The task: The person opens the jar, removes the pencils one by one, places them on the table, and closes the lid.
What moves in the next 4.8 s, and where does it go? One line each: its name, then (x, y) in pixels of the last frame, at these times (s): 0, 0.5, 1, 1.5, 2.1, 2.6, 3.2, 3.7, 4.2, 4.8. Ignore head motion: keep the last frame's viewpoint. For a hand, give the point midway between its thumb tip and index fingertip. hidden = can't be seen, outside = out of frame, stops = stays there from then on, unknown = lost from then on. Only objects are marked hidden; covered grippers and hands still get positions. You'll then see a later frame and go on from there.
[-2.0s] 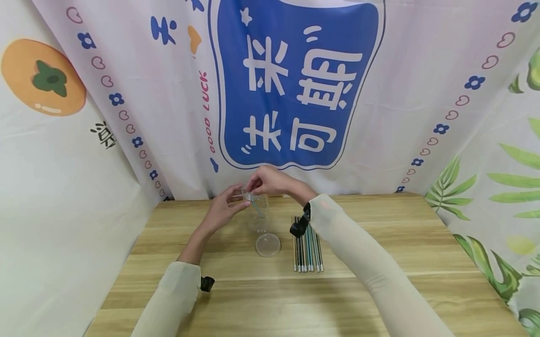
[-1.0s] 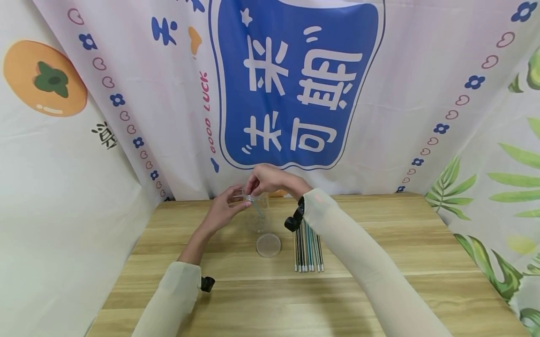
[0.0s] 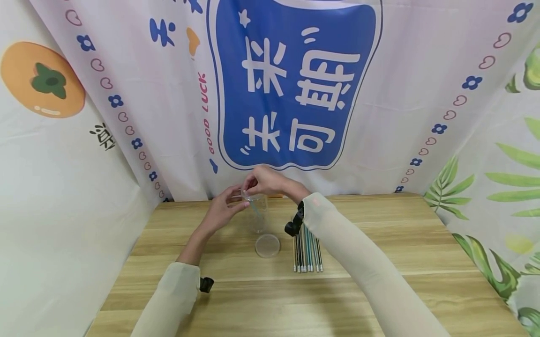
light blue pencil: (253, 209) (253, 205) (251, 195) (254, 184) (264, 173) (285, 162) (309, 175) (320, 196) (327, 212) (328, 236)
right hand: (238, 193) (239, 187) (245, 176) (256, 164) (272, 152) (296, 138) (312, 147) (318, 168) (322, 187) (320, 207)

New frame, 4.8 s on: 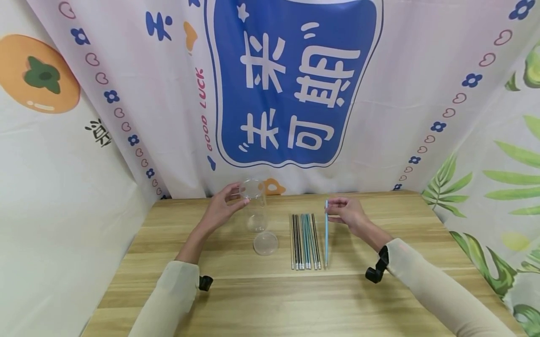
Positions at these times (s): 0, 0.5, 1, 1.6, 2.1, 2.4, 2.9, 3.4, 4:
right hand: (319, 205) (316, 212) (313, 216) (310, 219) (310, 219) (305, 215) (277, 229) (262, 242) (258, 245)

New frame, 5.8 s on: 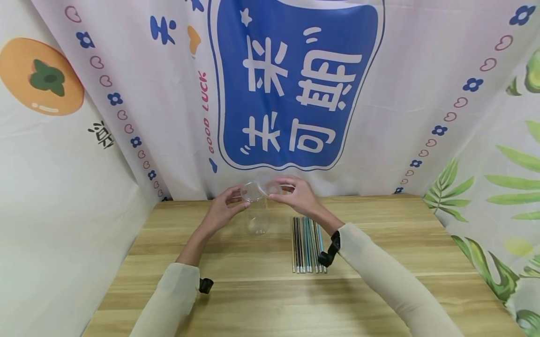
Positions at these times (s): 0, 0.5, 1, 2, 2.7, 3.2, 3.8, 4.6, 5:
round translucent jar lid: (268, 187) (258, 187) (253, 188) stops
right hand: (264, 189) (254, 187) (249, 188) (247, 189) (252, 188) stops

